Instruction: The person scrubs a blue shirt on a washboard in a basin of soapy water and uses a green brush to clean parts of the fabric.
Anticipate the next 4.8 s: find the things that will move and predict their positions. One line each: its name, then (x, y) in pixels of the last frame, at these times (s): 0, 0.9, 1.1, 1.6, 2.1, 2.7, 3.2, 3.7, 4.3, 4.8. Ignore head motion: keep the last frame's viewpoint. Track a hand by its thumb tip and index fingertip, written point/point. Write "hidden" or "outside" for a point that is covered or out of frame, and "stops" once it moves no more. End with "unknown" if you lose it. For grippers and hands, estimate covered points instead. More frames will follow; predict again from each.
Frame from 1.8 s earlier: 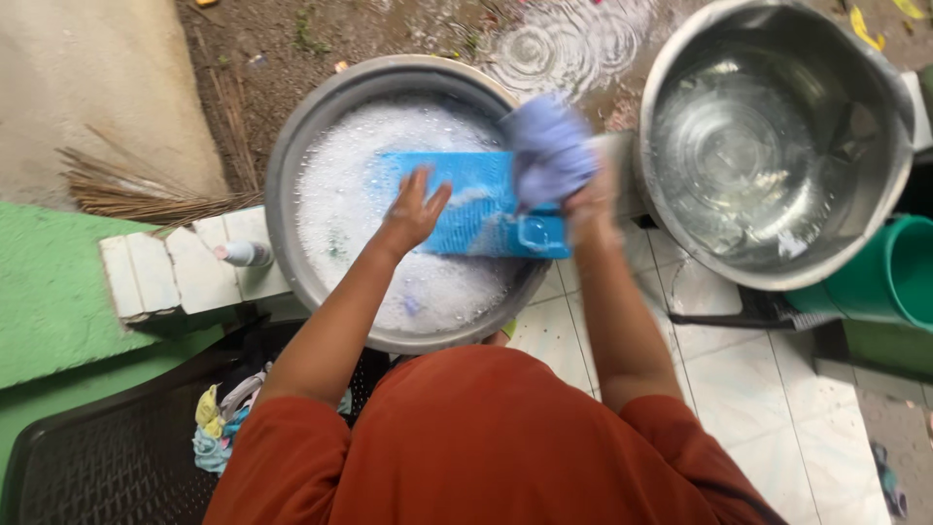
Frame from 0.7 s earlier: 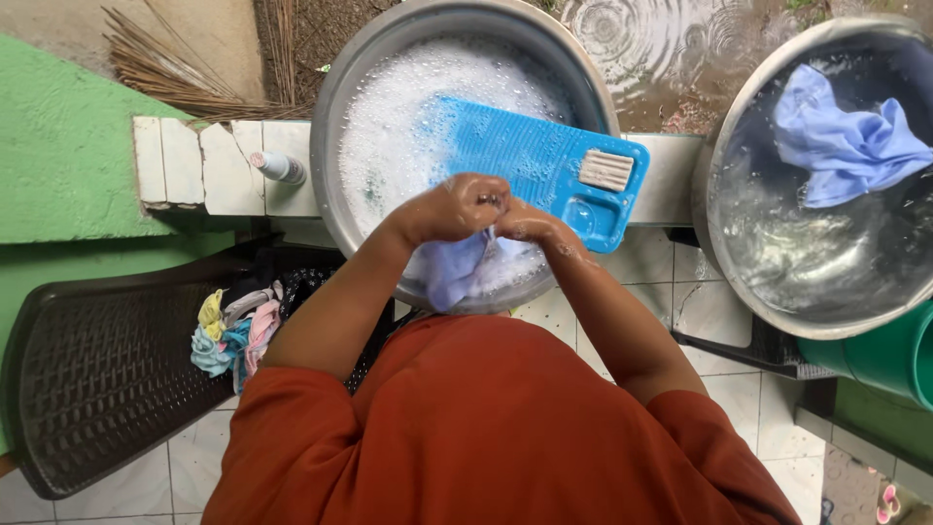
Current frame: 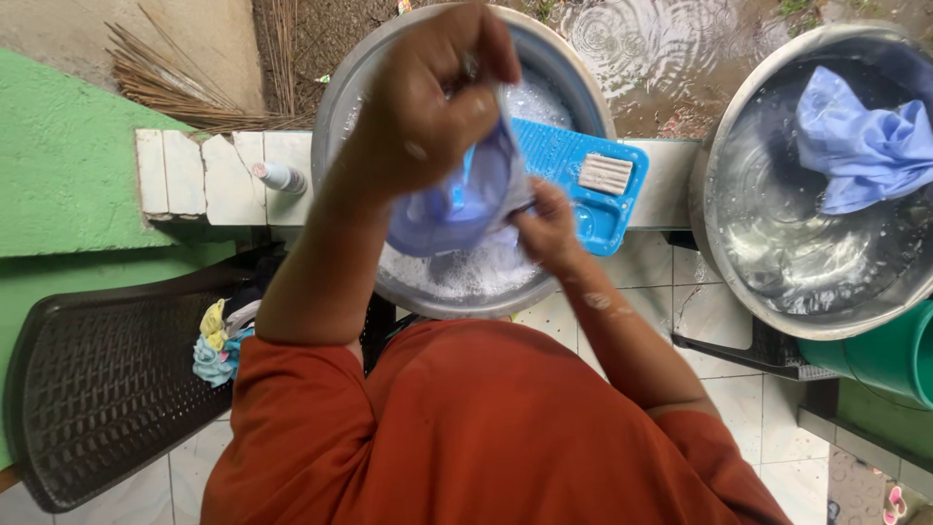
light blue shirt: (455, 204) (478, 204) (476, 201) (445, 180) (444, 176) (440, 175) (437, 178) (439, 175) (440, 178) (448, 180)
left hand: (482, 103)/(498, 92) (493, 145)/(491, 151) (504, 156)/(505, 158) (502, 163)/(495, 164) (504, 165)/(496, 158) (508, 165)/(504, 166) (513, 167)/(505, 167) (515, 173)/(507, 174) (519, 178)/(516, 176) (534, 175)/(533, 170)
right hand: (507, 204)/(499, 190) (520, 144)/(535, 134) (507, 163)/(520, 161) (510, 177)/(518, 179) (517, 180)/(524, 180) (526, 182)/(529, 181) (536, 181)/(536, 177) (530, 183)/(528, 184) (532, 189)/(532, 187) (553, 176)/(553, 176)

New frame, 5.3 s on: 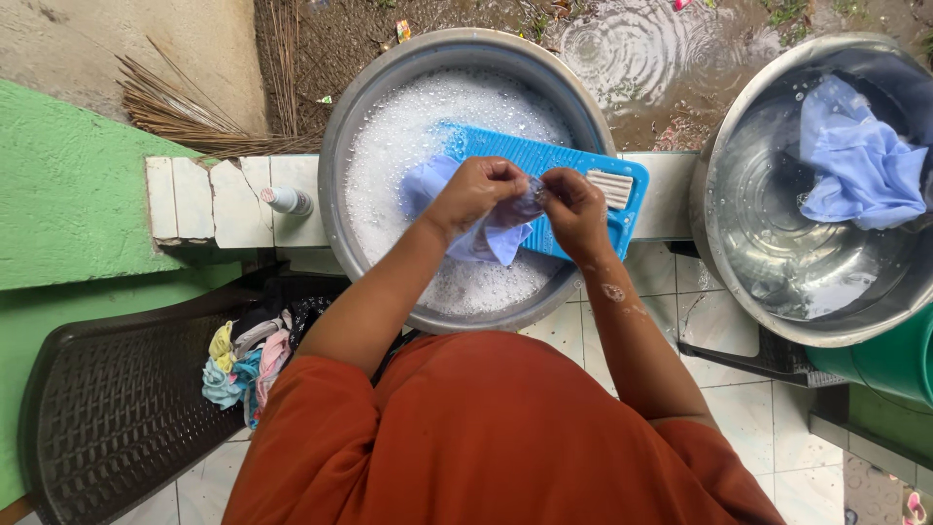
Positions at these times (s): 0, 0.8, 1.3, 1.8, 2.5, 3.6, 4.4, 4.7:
left hand: (525, 187)/(528, 186) (516, 202)/(517, 196) (513, 202)/(510, 200) (518, 194)/(514, 193) (529, 203)/(520, 201) (521, 215)/(527, 203) (513, 213)/(520, 209) (517, 226)/(522, 225)
right hand: (540, 193)/(540, 188) (524, 198)/(528, 198) (538, 208)/(531, 202) (534, 202)/(533, 202) (542, 216)/(532, 205) (544, 225)/(545, 222) (532, 228)/(539, 224) (537, 233)/(538, 199)

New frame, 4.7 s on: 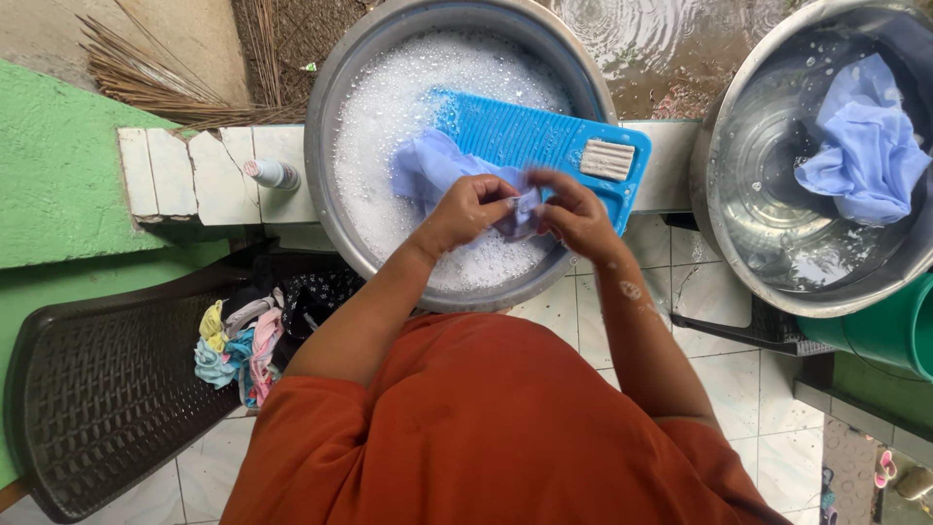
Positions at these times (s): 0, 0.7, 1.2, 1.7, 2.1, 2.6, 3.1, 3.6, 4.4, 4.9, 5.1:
left hand: (513, 205)/(518, 203) (514, 193)/(513, 184) (513, 195)/(512, 192) (520, 203)/(517, 201) (535, 203)/(518, 210) (523, 199)/(509, 205) (517, 193)/(510, 202) (509, 189)/(504, 193) (503, 212)/(494, 210) stops
right hand: (534, 213)/(535, 177) (533, 205)/(536, 198) (531, 203)/(532, 199) (538, 206)/(540, 199) (537, 215)/(537, 206) (539, 205)/(540, 201) (526, 210)/(529, 199) (518, 219)/(512, 210) (506, 219)/(513, 210) (508, 224)/(511, 210) (516, 223)/(513, 209)

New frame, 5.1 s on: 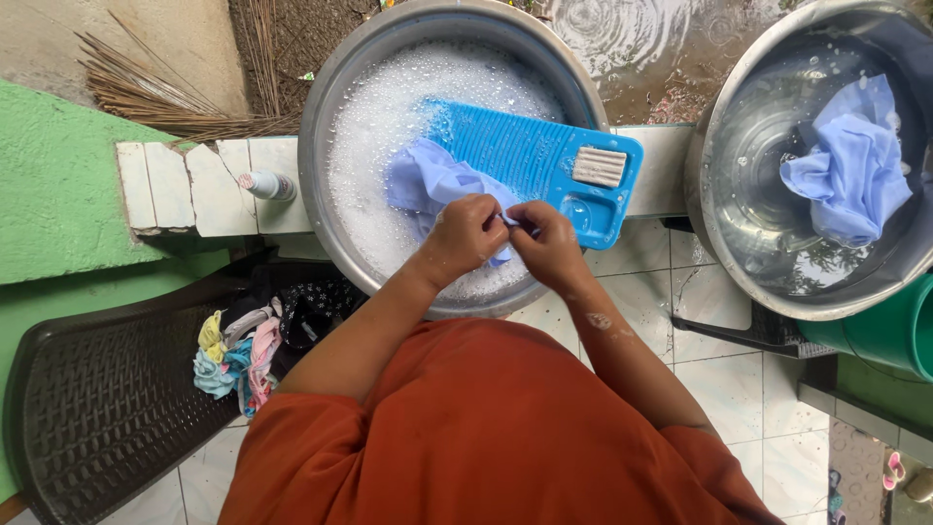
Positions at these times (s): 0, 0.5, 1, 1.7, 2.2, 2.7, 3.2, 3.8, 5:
left hand: (500, 220)/(491, 222) (498, 221)/(500, 219) (505, 209)/(497, 217) (502, 215)/(497, 216) (500, 212)/(496, 213) (500, 208)/(498, 207) (493, 219)/(493, 215) (510, 204)/(502, 206) (499, 237)/(501, 230)
right hand: (514, 229)/(511, 215) (519, 229)/(511, 220) (519, 225)/(512, 216) (514, 222)/(507, 217) (513, 226)/(502, 219) (510, 216)/(508, 212) (506, 222)/(504, 218) (515, 215)/(504, 214) (514, 231)/(505, 236)

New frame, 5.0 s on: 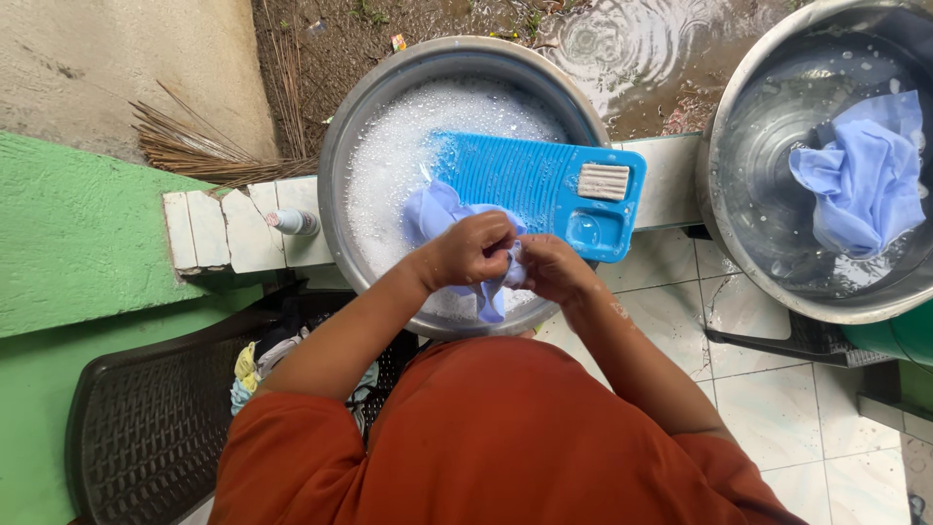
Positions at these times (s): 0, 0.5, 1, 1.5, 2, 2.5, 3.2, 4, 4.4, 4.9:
light blue shirt: (443, 213) (431, 210) (432, 211) (438, 216) (436, 218) (439, 221) (438, 219) (429, 222) (438, 210) (466, 221)
left hand: (499, 252)/(500, 246) (489, 223)/(485, 224) (496, 231)/(491, 233) (495, 241)/(491, 246) (501, 253)/(495, 255) (486, 232)/(482, 234) (498, 227)/(497, 220) (483, 226)/(495, 222) (481, 220)/(480, 218) (473, 222)/(460, 203)
right hand: (518, 247)/(510, 253) (519, 230)/(516, 229) (512, 241)/(508, 238) (517, 244)/(512, 237) (522, 252)/(516, 250) (528, 220)/(522, 219) (531, 207)/(527, 204) (515, 222)/(513, 209) (497, 231)/(504, 219) (495, 225)/(503, 220)

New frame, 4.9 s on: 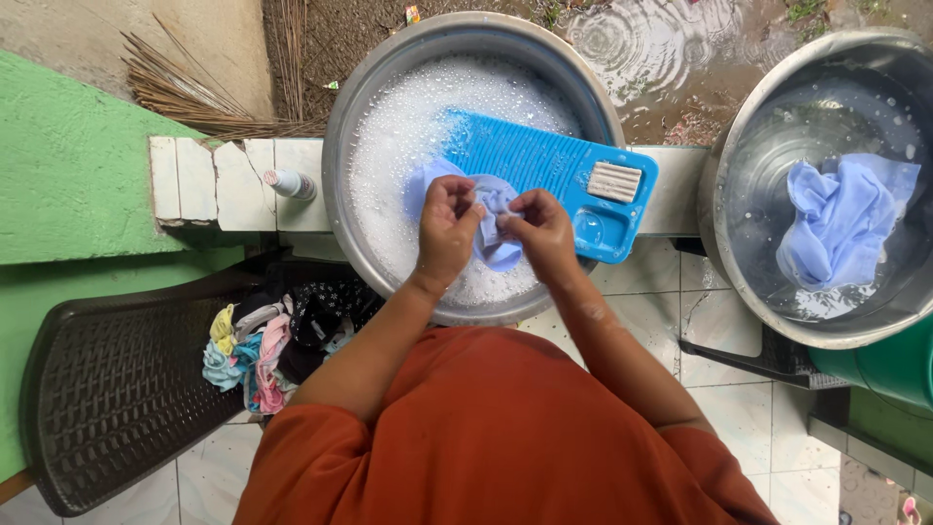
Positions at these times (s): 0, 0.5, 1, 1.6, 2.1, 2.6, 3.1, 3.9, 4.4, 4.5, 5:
light blue shirt: (475, 204) (468, 200) (447, 190) (446, 188) (440, 190) (439, 197) (446, 198) stops
left hand: (483, 206)/(472, 184) (481, 212)/(472, 192) (478, 207)/(475, 192) (497, 222)/(489, 220) (489, 232)/(489, 227) (500, 240)/(504, 220) (500, 236)/(497, 228) (495, 228)/(486, 231) stops
right hand: (504, 212)/(511, 207) (503, 206)/(504, 211) (486, 226)/(500, 220) (501, 227)/(516, 209) (505, 238)/(517, 215) (518, 231)/(518, 223) (518, 231)/(521, 218) (514, 231)/(519, 214) (516, 231)/(520, 218) (518, 231)/(519, 218) (510, 229)/(512, 214)

